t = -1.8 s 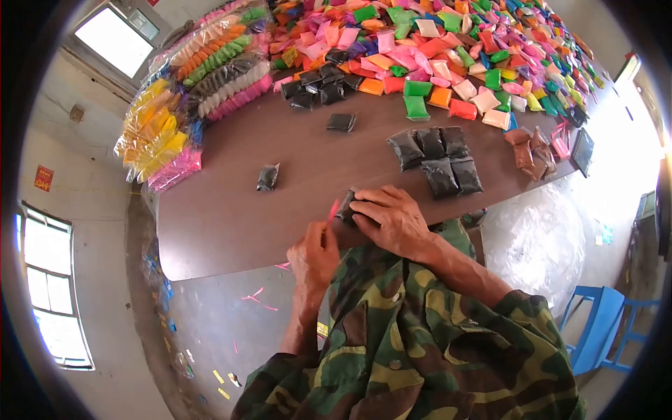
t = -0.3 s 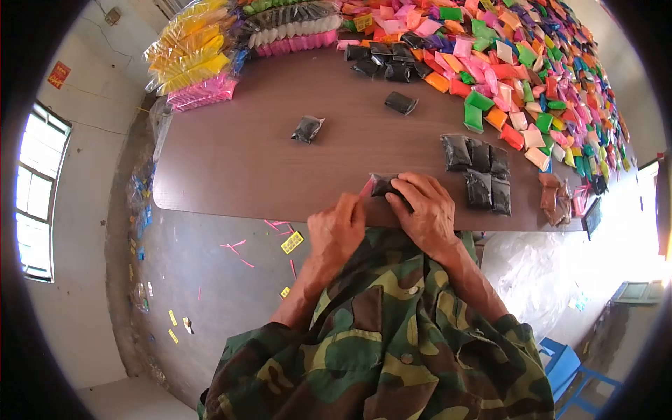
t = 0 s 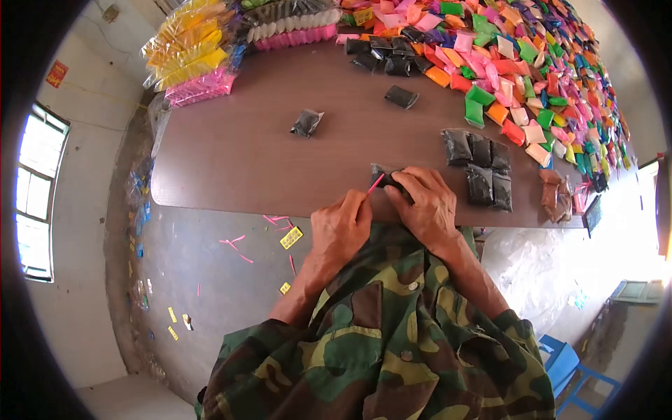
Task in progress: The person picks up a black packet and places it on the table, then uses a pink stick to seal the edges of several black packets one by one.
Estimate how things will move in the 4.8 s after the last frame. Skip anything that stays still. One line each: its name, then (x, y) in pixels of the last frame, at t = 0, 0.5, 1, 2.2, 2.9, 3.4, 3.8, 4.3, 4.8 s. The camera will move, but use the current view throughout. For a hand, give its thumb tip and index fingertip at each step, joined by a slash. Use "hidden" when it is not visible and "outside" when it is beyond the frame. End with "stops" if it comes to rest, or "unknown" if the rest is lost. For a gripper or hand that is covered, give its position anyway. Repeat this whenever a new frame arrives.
pink stick: (375, 184) (374, 179) (362, 171) (343, 161) stops
black packet: (385, 178) (384, 177) (382, 174) (386, 179) (385, 180) (384, 179) (385, 177) (407, 183) (454, 181)
left hand: (363, 199)/(359, 201) (361, 195)/(360, 197) (355, 188)/(353, 191) (337, 175)/(333, 174) stops
right hand: (391, 190)/(397, 177) (391, 196)/(397, 176) (389, 196)/(396, 176) (404, 189)/(402, 174) (376, 227)/(388, 183) (378, 227)/(388, 183) (381, 218)/(388, 180) (412, 204)/(410, 187) (460, 205)/(457, 185)

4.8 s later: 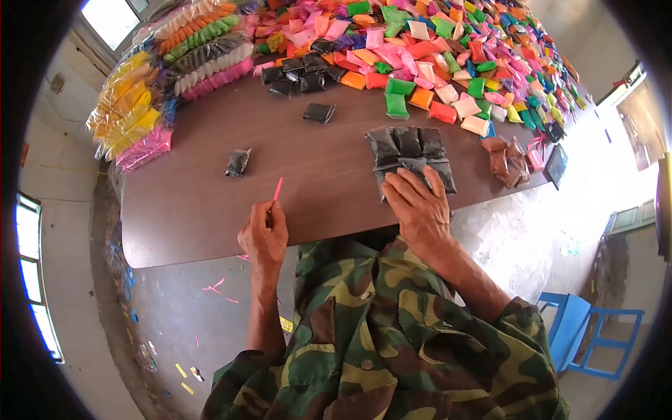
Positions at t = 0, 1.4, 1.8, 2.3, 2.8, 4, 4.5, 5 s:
pink stick: (277, 190) (277, 190) (273, 189) (322, 197) (310, 192) (309, 182) (313, 188) (306, 200)
black packet: (318, 112) (310, 114) (313, 182) (327, 198) (324, 201) (317, 197) stops
left hand: (275, 204)/(271, 206) (275, 207)/(271, 208) (272, 207)/(268, 209) (317, 216)/(315, 211) (302, 207)/(301, 205) (299, 195)/(298, 192) (300, 197)/(299, 199) (299, 212)/(297, 209)
right hand: (396, 203)/(387, 184) (316, 124)/(310, 113) (318, 192)/(313, 170) (330, 211)/(331, 183) (328, 215)/(326, 190) (326, 213)/(322, 195) stops

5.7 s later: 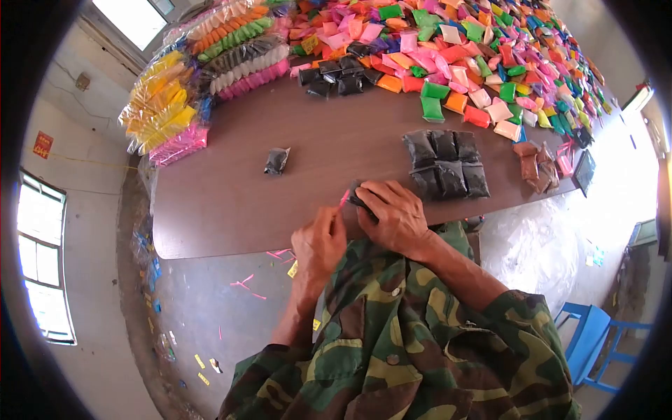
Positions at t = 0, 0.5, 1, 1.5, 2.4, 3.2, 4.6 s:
pink stick: (343, 199) (338, 195) (343, 191) (362, 186) (332, 175) (364, 199) (353, 193)
left hand: (338, 215)/(336, 213) (336, 207)/(333, 208) (338, 207)/(336, 209) (352, 203)/(347, 206) (324, 185)/(321, 187) (355, 212)/(352, 214) (345, 200)/(344, 199)

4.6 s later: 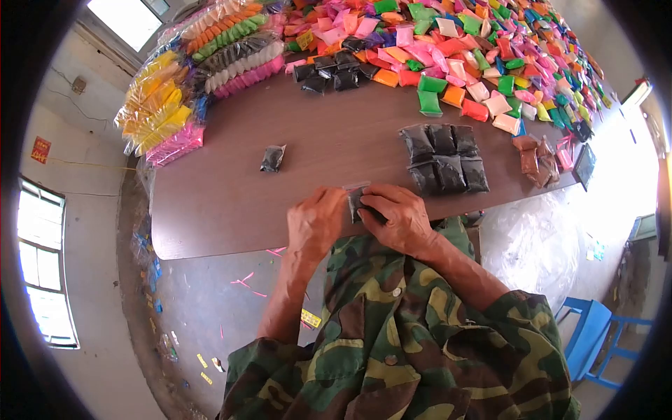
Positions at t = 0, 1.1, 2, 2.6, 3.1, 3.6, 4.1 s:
pink stick: (350, 189) (334, 174) (319, 193) (342, 194) (348, 197) (349, 188) (360, 185)
black packet: (359, 203) (355, 200) (351, 192) (356, 195) (356, 197) (356, 197) (361, 199)
left hand: (342, 197)/(340, 196) (326, 178)/(323, 177) (313, 200)/(310, 201) (334, 204)/(331, 204) (340, 202)/(338, 202) (343, 194)/(338, 194) (352, 188)/(346, 189)
right hand: (365, 211)/(367, 201) (367, 214)/(363, 203) (363, 192)/(364, 183) (361, 219)/(355, 197) (366, 214)/(365, 204) (367, 217)/(364, 203) (368, 218)/(361, 198)

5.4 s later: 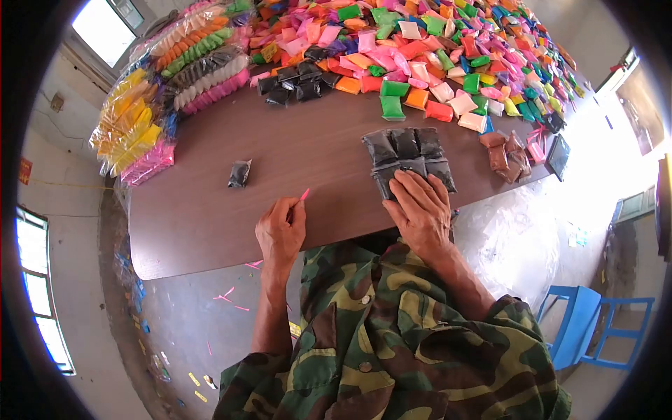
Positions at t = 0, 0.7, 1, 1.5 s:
pink stick: (304, 195) (301, 195) (274, 197) (226, 197)
left hand: (299, 202)/(296, 205) (298, 202)/(295, 203) (268, 204)/(266, 202) (233, 195)/(223, 185)
right hand: (390, 204)/(394, 183) (391, 203)/(393, 180) (400, 201)/(404, 174) (476, 159)/(480, 146)

